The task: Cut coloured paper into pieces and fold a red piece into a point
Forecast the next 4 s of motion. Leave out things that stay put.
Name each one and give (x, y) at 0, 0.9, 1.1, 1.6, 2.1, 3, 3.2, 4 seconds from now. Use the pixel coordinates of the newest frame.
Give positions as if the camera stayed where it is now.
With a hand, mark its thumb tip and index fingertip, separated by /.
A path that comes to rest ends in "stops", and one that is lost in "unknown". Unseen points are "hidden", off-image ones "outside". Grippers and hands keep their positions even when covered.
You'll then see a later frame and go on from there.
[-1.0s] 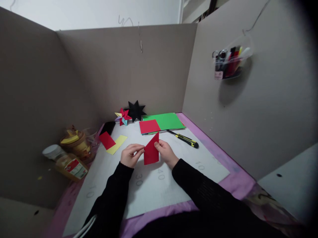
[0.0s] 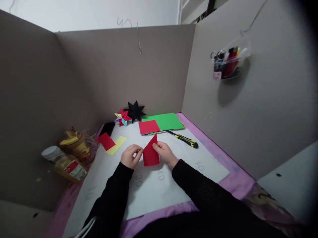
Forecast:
folded red paper piece: (151, 153) (154, 154) (155, 155) (155, 155) (155, 155) (155, 155) (154, 155) (152, 160)
left hand: (142, 150)/(143, 152) (144, 152)/(148, 150) (144, 153)/(149, 151) (147, 154)/(149, 152) (147, 153)/(148, 153) (146, 152)/(147, 152) (145, 153)/(147, 153) (147, 155)/(146, 159)
right hand: (153, 144)/(152, 148) (151, 148)/(155, 142) (151, 148)/(155, 143) (151, 148)/(156, 143) (151, 149)/(154, 143) (150, 149)/(153, 144) (150, 149)/(154, 145) (156, 142)/(160, 139)

